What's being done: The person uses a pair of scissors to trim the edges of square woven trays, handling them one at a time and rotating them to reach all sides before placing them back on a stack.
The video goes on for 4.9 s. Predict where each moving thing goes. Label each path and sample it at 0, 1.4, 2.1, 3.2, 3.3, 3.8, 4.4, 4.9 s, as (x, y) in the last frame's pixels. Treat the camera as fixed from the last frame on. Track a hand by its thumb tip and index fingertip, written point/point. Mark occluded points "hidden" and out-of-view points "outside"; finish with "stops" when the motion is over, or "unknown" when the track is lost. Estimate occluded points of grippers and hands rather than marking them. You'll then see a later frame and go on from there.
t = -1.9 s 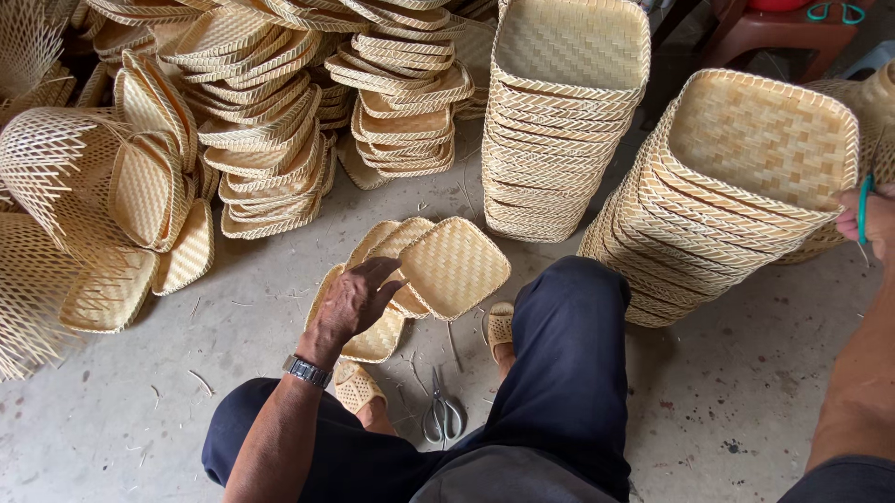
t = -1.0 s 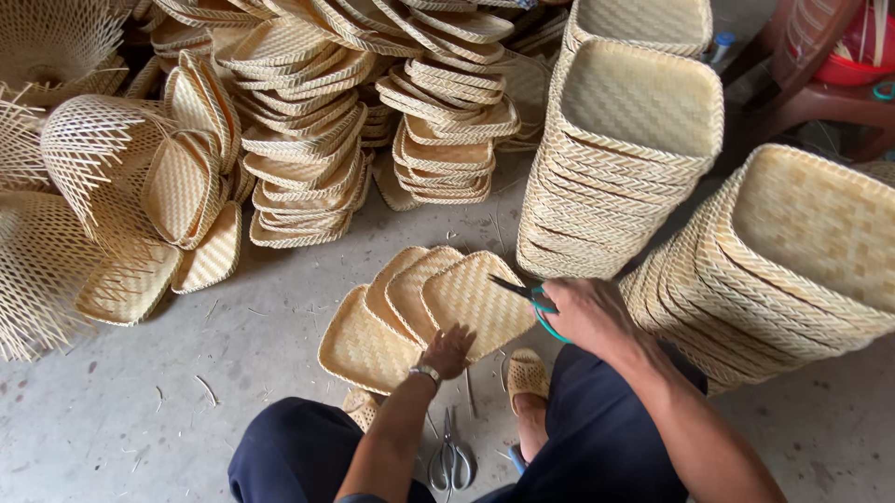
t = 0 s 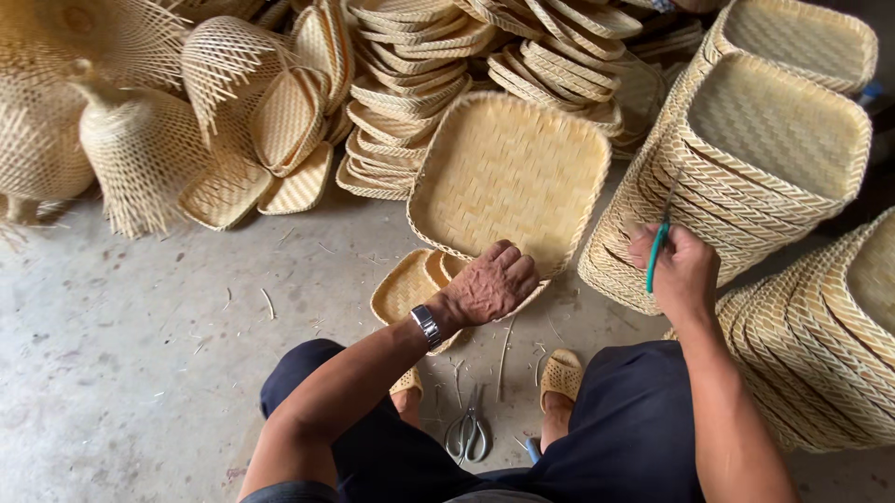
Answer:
green-handled scissors: (661, 238) (665, 213) (609, 217) (615, 204) (607, 198) (587, 197) (621, 215) (634, 196)
square woven tray: (510, 189) (545, 181) (495, 199) (480, 264) (482, 275) (486, 312) (483, 308) (519, 179)
left hand: (521, 295)/(527, 277) (429, 187)/(431, 165) (414, 196)/(412, 161) (422, 213)/(426, 188) (430, 215)/(433, 193) (442, 231)/(445, 217) (437, 229)/(442, 212) (465, 246)/(471, 244)
right hand: (629, 227)/(636, 238) (633, 207)/(636, 224) (583, 231)/(618, 238) (623, 218)/(641, 202) (629, 206)/(637, 198) (611, 189)/(618, 190) (588, 226)/(613, 224) (602, 188)/(610, 206)

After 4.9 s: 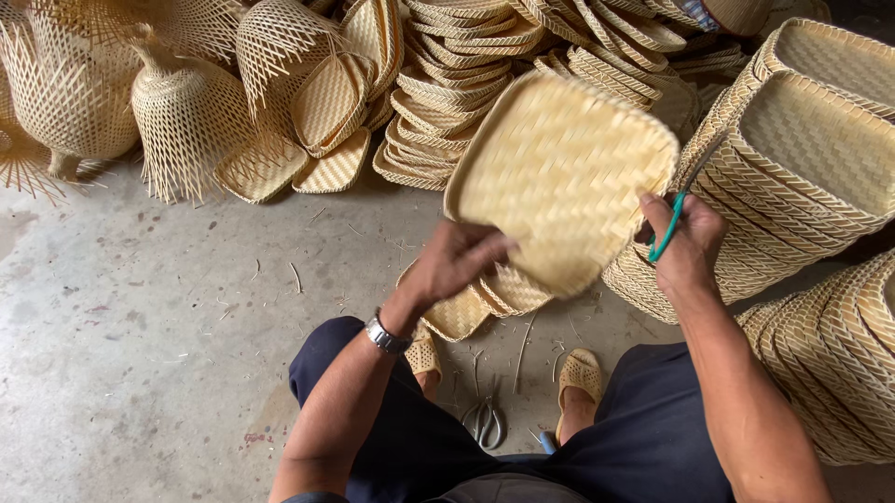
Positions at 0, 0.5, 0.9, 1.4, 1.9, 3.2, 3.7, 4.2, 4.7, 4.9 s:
green-handled scissors: (677, 207) (655, 216) (650, 240) (650, 233) (652, 231) (612, 250) (624, 253) (592, 250) (585, 249) (579, 257)
square woven tray: (562, 182) (519, 119) (499, 107) (498, 108) (504, 105) (499, 104) (492, 100) (525, 107) (509, 115) (511, 113)
left hand: (508, 242)/(509, 242) (472, 213)/(482, 200) (456, 202)/(460, 185) (455, 208)/(459, 185) (456, 212)/(460, 189) (457, 208)/(458, 182) (455, 200)/(459, 184) (466, 212)/(470, 196) stops
right hand: (644, 197)/(651, 215) (638, 218)/(620, 217) (663, 254)/(616, 261) (662, 237)/(620, 254) (647, 236)/(624, 257) (635, 252)/(577, 273) (637, 275)/(585, 274) (610, 251)/(560, 273) (589, 254)/(564, 275) (559, 268)/(577, 284)

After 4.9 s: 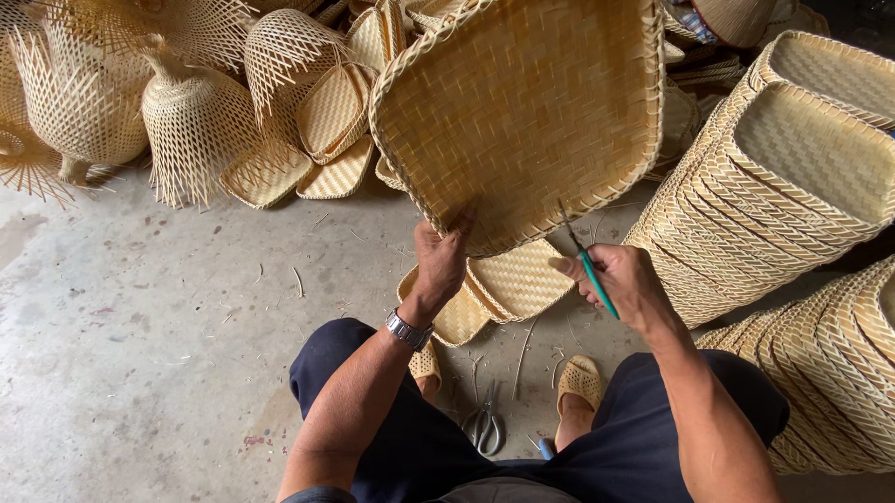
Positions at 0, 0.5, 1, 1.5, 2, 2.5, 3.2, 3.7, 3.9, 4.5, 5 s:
green-handled scissors: (583, 258) (552, 296) (636, 327) (729, 204) (686, 225) (684, 223) (671, 236) (661, 227) (661, 228) (684, 199) (744, 197)
square woven tray: (517, 116) (537, 122) (514, 117) (570, 191) (567, 161) (508, 157) (511, 175) (513, 175) (513, 178) (540, 253) (584, 167)
left hand: (473, 212)/(479, 197) (486, 214)/(490, 196) (457, 196)/(468, 184) (468, 214)/(481, 206) (450, 208)/(477, 206) (421, 178)/(426, 167) (426, 185)/(430, 178) (425, 184)/(431, 170) (427, 185)/(433, 172) (459, 208)/(464, 204) (419, 184)/(461, 183)
right hand: (562, 268)/(580, 285) (533, 302)/(548, 302) (604, 333)/(645, 321) (700, 208)/(709, 235) (652, 215)/(648, 221) (652, 233)/(676, 238) (645, 244)/(646, 247) (649, 230)/(670, 256) (655, 229)/(670, 254) (657, 206)/(665, 205) (706, 189)/(706, 210)

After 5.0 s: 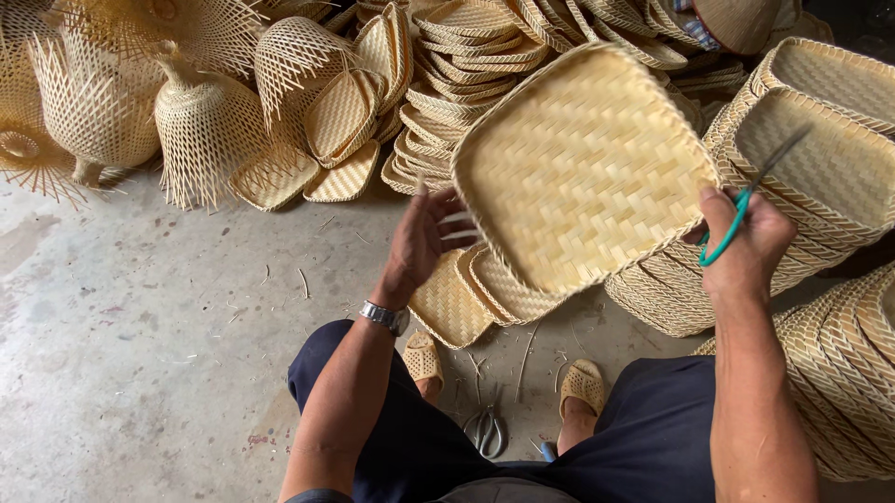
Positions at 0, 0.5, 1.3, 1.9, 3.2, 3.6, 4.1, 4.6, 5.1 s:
green-handled scissors: (744, 198) (699, 260) (742, 213) (730, 205) (779, 261) (812, 281) (806, 259) (565, 285) (555, 278)
square woven tray: (585, 170) (579, 155) (608, 189) (602, 184) (653, 171) (668, 177) (629, 170) (591, 131) (605, 129)
left hand: (422, 188)/(463, 187) (467, 198)/(459, 163) (513, 199)/(512, 163) (512, 204)/(518, 172) (505, 195)/(500, 168) (519, 211)/(520, 184) (490, 187)/(508, 184) (484, 184)/(489, 164) (492, 189)/(496, 168)
right hand: (706, 191)/(706, 211) (661, 253)/(665, 264) (696, 237)/(752, 231) (694, 224)/(761, 244) (743, 242)/(751, 254) (791, 250)/(793, 252) (757, 237)/(792, 246) (542, 304)/(582, 306) (537, 298)/(576, 303)

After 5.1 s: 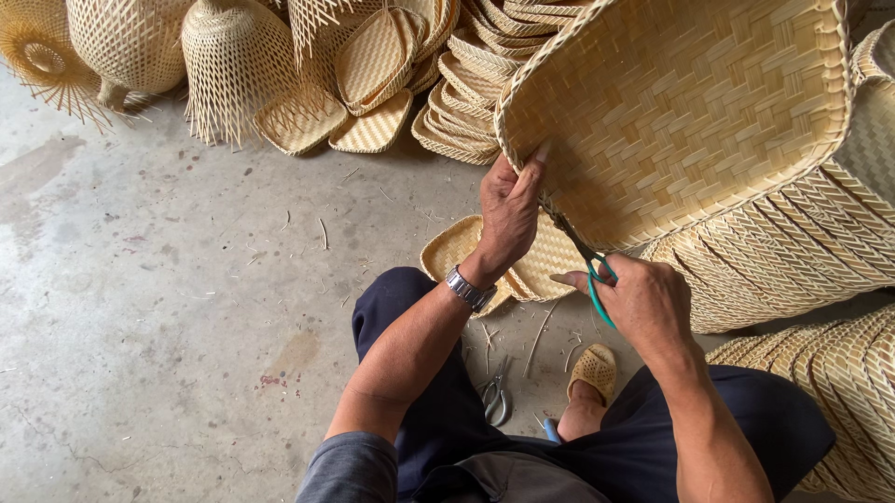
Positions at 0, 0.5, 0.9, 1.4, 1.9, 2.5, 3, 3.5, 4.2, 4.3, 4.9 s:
green-handled scissors: (592, 261) (624, 270) (851, 253) (833, 244) outside outside outside outside (623, 319) (627, 315) (625, 300)
square woven tray: (674, 105) (660, 113) (649, 125) (692, 192) outside outside outside outside stops
left hand: (539, 158)/(546, 135) (533, 154)/(543, 138) (519, 146)/(524, 153) (549, 154)/(567, 168) (545, 164)/(578, 175) (546, 183)/(565, 196) (554, 189)/(571, 203) (562, 210)/(562, 220) (543, 331)/(557, 298) (534, 335)/(551, 311) (536, 316)/(552, 285)
right hand: (570, 280)/(611, 290) (593, 280)/(627, 283) (790, 241)/(814, 243) (809, 240)/(839, 265) outside outside outside outside (619, 335)/(650, 327) (619, 331)/(651, 324) (618, 316)/(650, 310)

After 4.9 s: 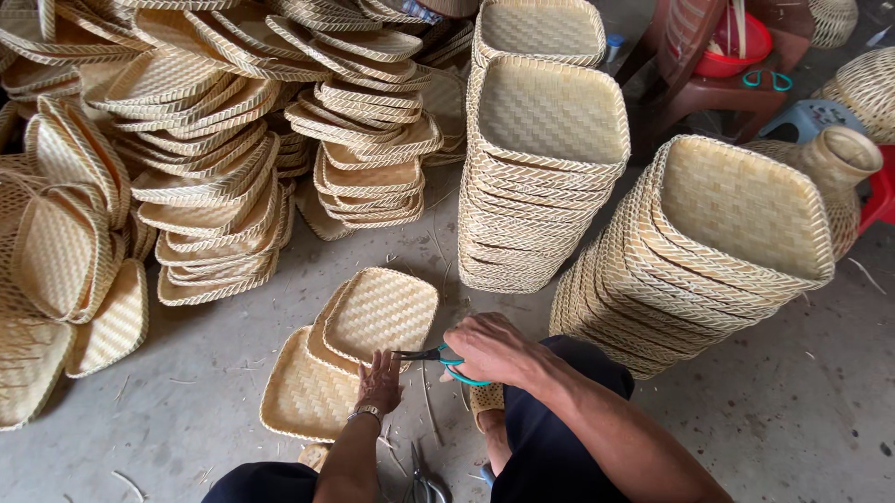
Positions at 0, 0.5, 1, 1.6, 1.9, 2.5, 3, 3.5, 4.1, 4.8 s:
green-handled scissors: (442, 356) (448, 352) (493, 286) (502, 275) (507, 270) (481, 242) (450, 227) (457, 221) (435, 256) (481, 257)
square woven tray: (382, 319) (394, 347) (371, 272) (375, 274) (371, 264) (322, 242) (282, 255) (290, 251) (275, 266) (322, 262)
left hand: (404, 387)/(398, 348) (418, 399)/(426, 391) (429, 365)/(432, 341) (314, 394)/(265, 367) (165, 373)/(222, 329) (153, 373)/(174, 335) (137, 378)/(130, 338) (147, 387)/(106, 362) (133, 390)/(107, 354) (180, 373)/(192, 332)
right hand: (447, 377)/(467, 349) (451, 370)/(471, 351) (466, 280)/(491, 281) (469, 273)/(475, 274) (471, 270)/(477, 271) (446, 251)/(461, 253) (407, 244)/(426, 247) (411, 237)/(432, 243) (406, 269)/(418, 274) (453, 269)/(466, 269)

